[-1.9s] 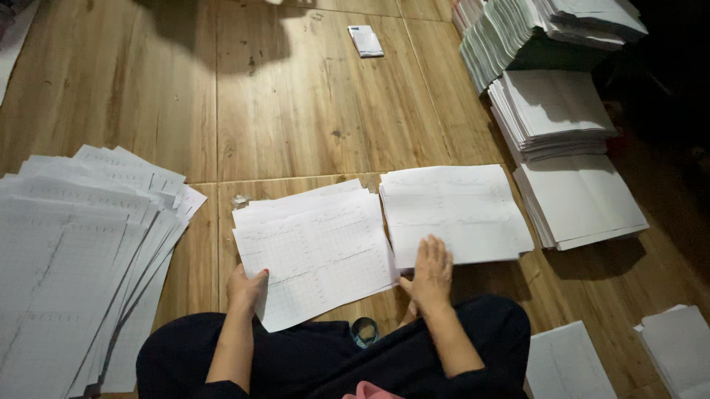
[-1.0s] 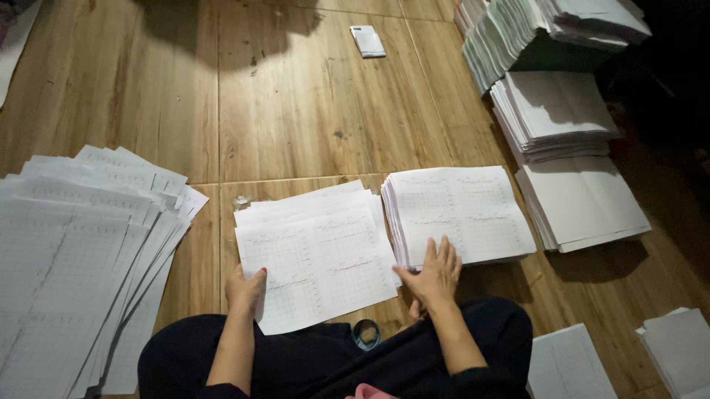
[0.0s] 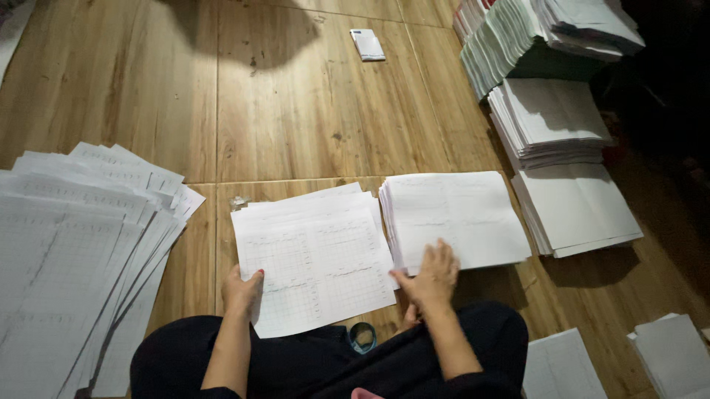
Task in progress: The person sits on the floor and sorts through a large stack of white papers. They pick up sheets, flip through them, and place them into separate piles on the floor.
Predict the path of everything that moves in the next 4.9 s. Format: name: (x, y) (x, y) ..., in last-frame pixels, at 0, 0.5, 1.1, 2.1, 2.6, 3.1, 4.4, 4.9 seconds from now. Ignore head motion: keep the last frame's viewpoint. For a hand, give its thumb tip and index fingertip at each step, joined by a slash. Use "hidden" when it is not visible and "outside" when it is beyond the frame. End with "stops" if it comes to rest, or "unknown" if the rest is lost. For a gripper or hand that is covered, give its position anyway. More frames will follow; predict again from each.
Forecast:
white printed sheet: (457, 222) (350, 241) (311, 264) hidden hidden hidden hidden hidden
white printed sheet: hidden hidden hidden (456, 221) (428, 235) (321, 283) hidden hidden
white printed sheet: hidden hidden hidden hidden hidden hidden (447, 225) (324, 272)
left hand: (265, 276)/(254, 274) (230, 257)/(249, 282) (261, 281)/(254, 275) (266, 269)/(253, 272) (264, 277)/(255, 271) (262, 278)/(256, 270) (266, 277)/(256, 276) (256, 263)/(254, 274)
right hand: (397, 277)/(428, 254) (329, 302)/(323, 297) (346, 281)/(371, 255) (288, 321)/(286, 306) (389, 281)/(402, 266) (293, 324)/(303, 305) (392, 285)/(421, 255) (293, 334)/(289, 322)

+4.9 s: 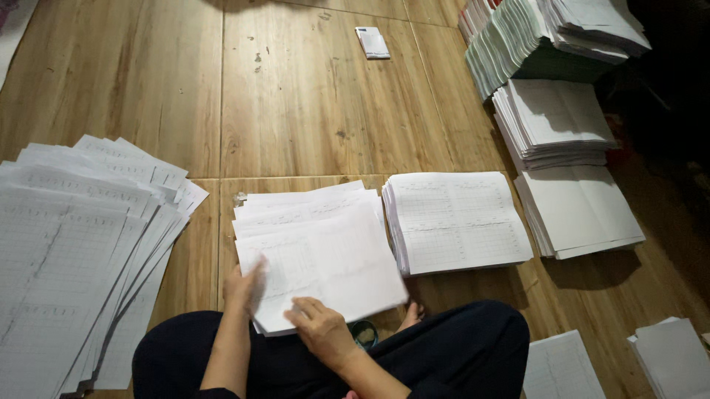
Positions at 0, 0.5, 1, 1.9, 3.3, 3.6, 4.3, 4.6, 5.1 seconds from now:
bunch of white printed sheets: (314, 257) (313, 262) (306, 264) (312, 258) hidden (7, 280) stops
white printed sheet: (458, 221) (451, 226) (400, 246) hidden hidden hidden hidden hidden hidden
white printed sheet: hidden hidden hidden hidden (461, 221) (462, 223) (319, 250) (325, 265) hidden
left hand: (259, 260)/(256, 270) (266, 273)/(255, 272) (256, 271)/(257, 272) (276, 270)/(269, 258) unknown
right hand: (296, 331)/(292, 319) (405, 290)/(424, 261) (357, 292)/(352, 281) (365, 274)/(380, 251) (421, 287)/(442, 244) (431, 283)/(434, 257) (337, 345)/(346, 327) (344, 355)/(365, 335) (424, 287)/(445, 257)

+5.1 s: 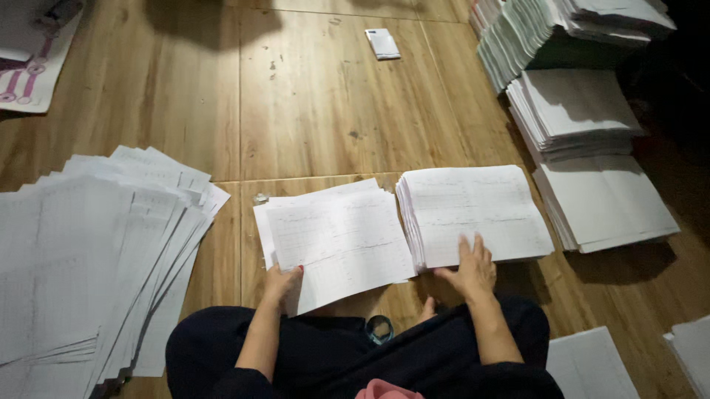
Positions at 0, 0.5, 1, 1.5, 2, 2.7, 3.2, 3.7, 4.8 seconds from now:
white printed sheet: (477, 214) (419, 236) (333, 252) hidden hidden hidden hidden hidden hidden
white printed sheet: hidden hidden (478, 215) (451, 235) (335, 257) hidden hidden hidden hidden
white printed sheet: hidden hidden hidden hidden (478, 218) (461, 233) (334, 246) (335, 258) hidden
left hand: (308, 270)/(295, 268) (277, 244)/(300, 253) (291, 272)/(289, 263) (288, 269)/(290, 264) (290, 270)/(287, 268) (286, 273)/(286, 268) (254, 254)/(288, 248) (285, 272)/(277, 265) (286, 275)/(280, 271)
right hand: (438, 279)/(459, 249) (392, 284)/(381, 265) (387, 273)/(414, 238) (424, 272)/(418, 260) (321, 316)/(315, 300) (441, 277)/(439, 263) (331, 298)/(327, 296) (430, 280)/(455, 241) (374, 281)/(387, 250)

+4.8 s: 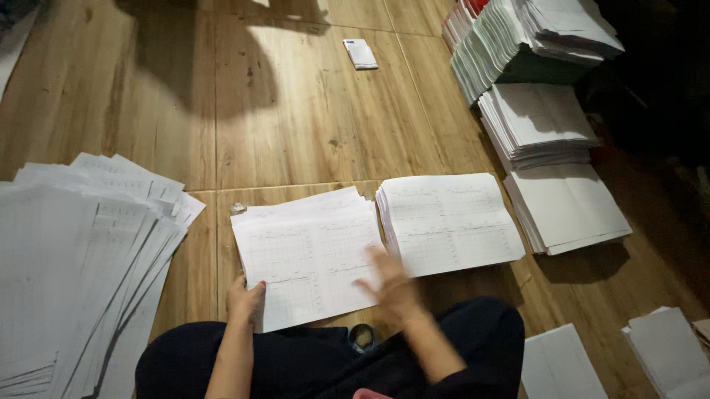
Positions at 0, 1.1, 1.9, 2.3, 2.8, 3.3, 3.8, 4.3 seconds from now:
white printed sheet: hidden (452, 223) (357, 251) (315, 269) hidden hidden hidden hidden
white printed sheet: hidden hidden hidden (449, 222) (388, 246) (309, 268) hidden hidden
white printed sheet: hidden hidden hidden hidden hidden (452, 224) (408, 249) (312, 267)
left hand: (265, 287)/(259, 283) (265, 289)/(262, 283) (233, 266)/(255, 282) (263, 289)/(258, 286) (260, 280)/(257, 286) (259, 288)/(251, 286) (247, 275)/(254, 288) (263, 288)/(257, 283)
right hand: (356, 291)/(368, 259) (336, 306)/(339, 284) (335, 312)/(318, 295) (387, 274)/(413, 247) (359, 296)/(347, 281) (380, 279)/(408, 246) (354, 296)/(349, 282) (329, 300)/(336, 271)

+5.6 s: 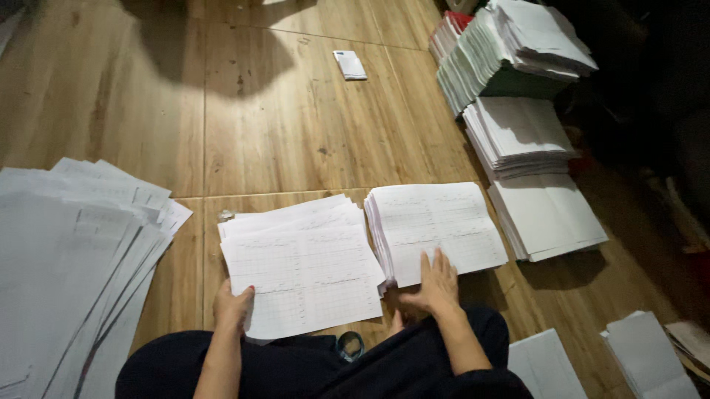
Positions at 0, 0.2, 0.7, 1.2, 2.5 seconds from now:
white printed sheet: (437, 231) (432, 241) (330, 261) (301, 274) hidden
left hand: (253, 294)/(245, 287) (253, 294)/(244, 289) (239, 275)/(245, 298) (251, 300)/(240, 285) (235, 278)/(242, 286)
right hand: (400, 306)/(421, 257) (417, 293)/(418, 274) (303, 324)/(292, 312) (411, 310)/(426, 261) (300, 318)/(306, 314)

